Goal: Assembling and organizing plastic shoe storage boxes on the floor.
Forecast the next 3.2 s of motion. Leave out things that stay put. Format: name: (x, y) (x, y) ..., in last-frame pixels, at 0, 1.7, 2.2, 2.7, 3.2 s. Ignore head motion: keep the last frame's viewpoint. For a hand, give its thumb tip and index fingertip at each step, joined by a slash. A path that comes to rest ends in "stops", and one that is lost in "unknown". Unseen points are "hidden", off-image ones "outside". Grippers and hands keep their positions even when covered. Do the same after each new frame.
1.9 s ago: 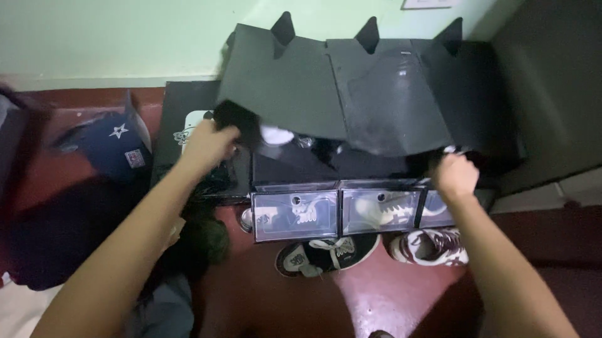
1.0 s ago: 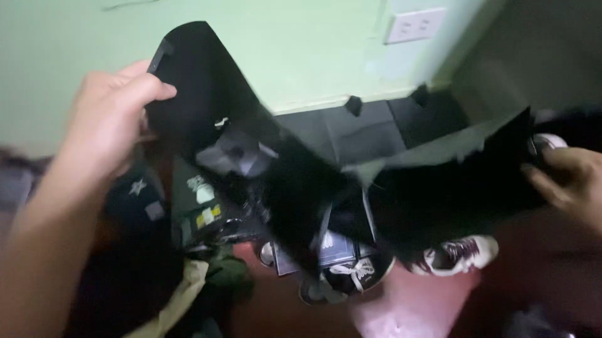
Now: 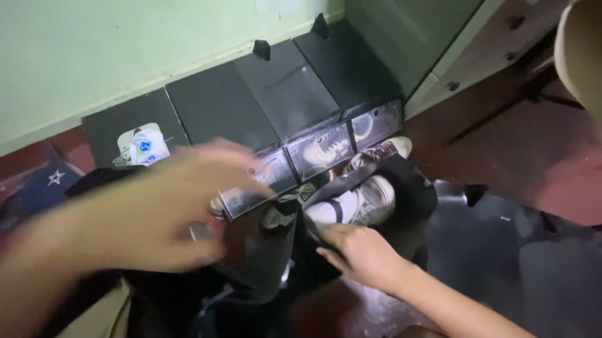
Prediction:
black plastic shoe box shell: (179, 263) (179, 263) (179, 263) (179, 263) (132, 235)
joined pair of black box shells: (329, 244) (343, 248) stops
clear shoe box door with black frame: (376, 125) (376, 125) (376, 125) (376, 125) (395, 119)
white sneaker with black swoosh: (353, 207) (451, 27) (393, 160) stops
beige lace-up sneaker: hidden hidden (474, 151) (443, 160) (443, 160)
left hand: (215, 235)/(251, 186) (416, 55)/(403, 4) (395, 100)/(402, 88) (174, 190)/(158, 177) (121, 291)/(115, 275)

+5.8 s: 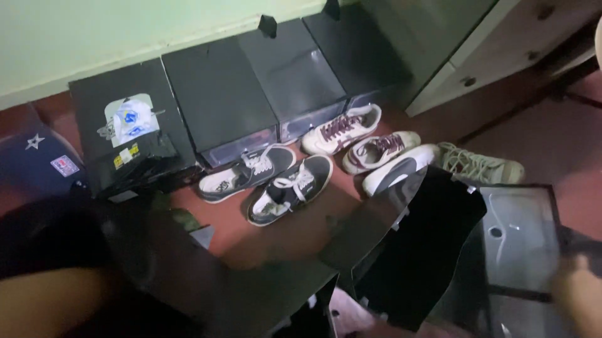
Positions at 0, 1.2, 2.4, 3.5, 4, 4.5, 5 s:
clear shoe box door with black frame: (519, 239) hidden (505, 267) stops
white sneaker with maroon stripes: (381, 150) hidden (384, 120) (310, 172) (268, 143) (203, 162) (252, 173)
crumpled black plastic bag: hidden (279, 76) (451, 57) hidden hidden hidden hidden
white shoe insert: hidden hidden (341, 201) (341, 201) (341, 201) (341, 201) (370, 193)
left hand: (241, 221)/(245, 208) (219, 184)/(204, 77) (350, 165)/(362, 147) (266, 231)/(279, 223) (261, 199)/(261, 183) (223, 170)/(220, 154) (234, 192)/(236, 184)
right hand: (564, 260)/(578, 259) (413, 182)/(394, 143) (452, 80)/(470, 47) (320, 199)/(327, 200) (296, 174)/(281, 152) (326, 171)/(320, 160) (358, 183)/(356, 171)

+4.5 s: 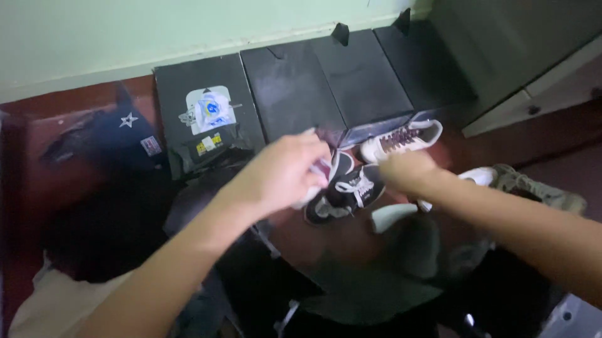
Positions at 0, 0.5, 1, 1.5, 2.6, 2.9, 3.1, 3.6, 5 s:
black plastic shoe box shell: (240, 249) (240, 249) (240, 249) (240, 249) (240, 249) (240, 249) (240, 249) (197, 252) (107, 271)
joined pair of black box shells: (442, 296) (442, 296) (442, 296) (442, 296) (442, 296) (442, 296) (442, 296) (420, 294) (385, 261)
white sneaker with maroon stripes: (315, 174) (328, 186) (316, 178) (314, 170) (308, 210) stops
white shoe insert: (393, 217) (422, 214) (435, 123) (419, 131) hidden hidden hidden hidden hidden
left hand: (326, 182)/(325, 167) (307, 199)/(308, 191) (309, 196)/(301, 181) (315, 193)/(311, 178) (300, 238)/(286, 232) (325, 312)/(300, 284) (339, 281)/(298, 278) (249, 217)/(220, 221) outside
right hand: (395, 189)/(389, 177) (410, 203)/(408, 189) (437, 124)/(453, 109) (430, 128)/(437, 126) (433, 276)/(426, 268) outside outside/(477, 327) outside/(399, 327) (266, 267)/(253, 226)

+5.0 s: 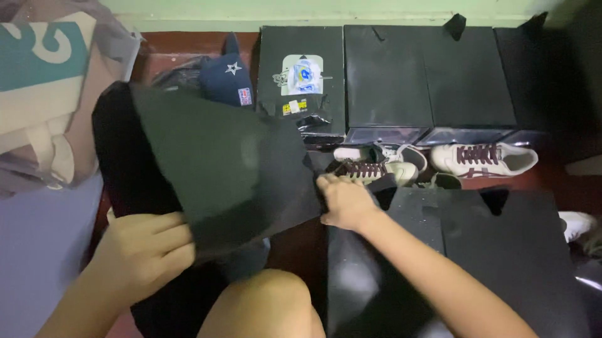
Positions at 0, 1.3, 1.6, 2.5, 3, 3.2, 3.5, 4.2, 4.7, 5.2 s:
black plastic shoe box shell: (212, 174) (520, 40) (574, 78) (592, 148) (592, 148) (592, 148) (592, 148) (592, 148) (592, 148) (487, 142)
clear shoe box door with black frame: outside outside outside outside outside outside outside outside outside (579, 166)
left hand: (187, 269)/(180, 258) (573, 97)/outside (516, 147)/(600, 107) (582, 250)/outside outside outside/(600, 194) outside outside (526, 188)/(578, 175) (508, 129)/(539, 115)
right hand: (325, 221)/(323, 181) (486, 143)/(550, 75) outside outside outside outside/(600, 294) (567, 297)/(566, 297) outside outside (566, 239)/(560, 153)

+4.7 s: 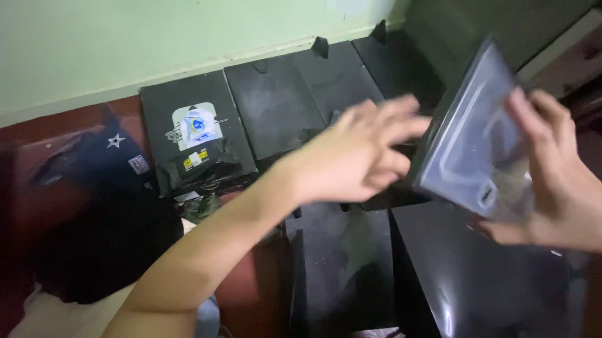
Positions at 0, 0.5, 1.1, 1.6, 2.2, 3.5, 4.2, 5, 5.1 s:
black plastic shoe box shell: (390, 174) (342, 163) (339, 158) (393, 152) (380, 157) (350, 143) (356, 153) stops
clear shoe box door with black frame: (475, 141) (426, 154) (419, 141) (443, 112) (508, 168) (442, 131) (444, 136) stops
left hand: (397, 182)/(422, 162) (368, 138)/(388, 119) (372, 136)/(383, 114) (382, 140)/(387, 118) (355, 173)/(371, 143) (371, 125)/(392, 98) (382, 124)/(392, 116) (389, 123)/(394, 108) (386, 122)/(395, 108)
right hand: (479, 226)/(518, 100) (448, 207)/(414, 144) (423, 193)/(421, 175) (542, 135)/(550, 137) (403, 181)/(417, 176) (378, 159)/(390, 141) (383, 156)/(393, 140) (390, 160)/(409, 129) (388, 160)/(408, 129)

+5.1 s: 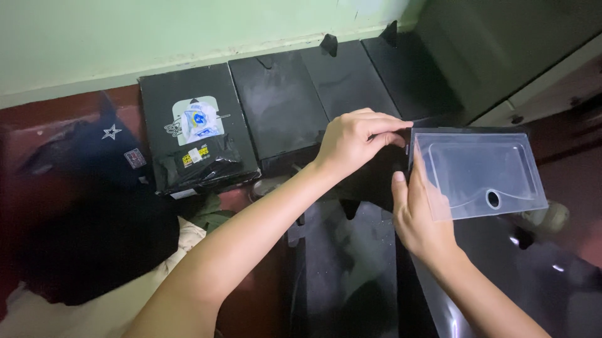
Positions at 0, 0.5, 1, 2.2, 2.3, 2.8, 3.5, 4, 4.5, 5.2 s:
black plastic shoe box shell: (372, 177) (379, 176) (401, 178) (174, 260) (147, 306) outside outside outside outside outside
clear shoe box door with black frame: (478, 174) (484, 174) (485, 149) (144, 186) (120, 231) outside outside outside (107, 329) (193, 314)
left hand: (399, 136)/(408, 122) (404, 145)/(413, 124) (383, 194)/(421, 164) (31, 299)/(16, 292) outside outside outside outside outside outside
right hand: (399, 176)/(420, 144) (402, 177)/(410, 161) (385, 175)/(390, 166) (226, 223)/(207, 207) (192, 273)/(176, 255) outside/(150, 336) outside outside outside outside

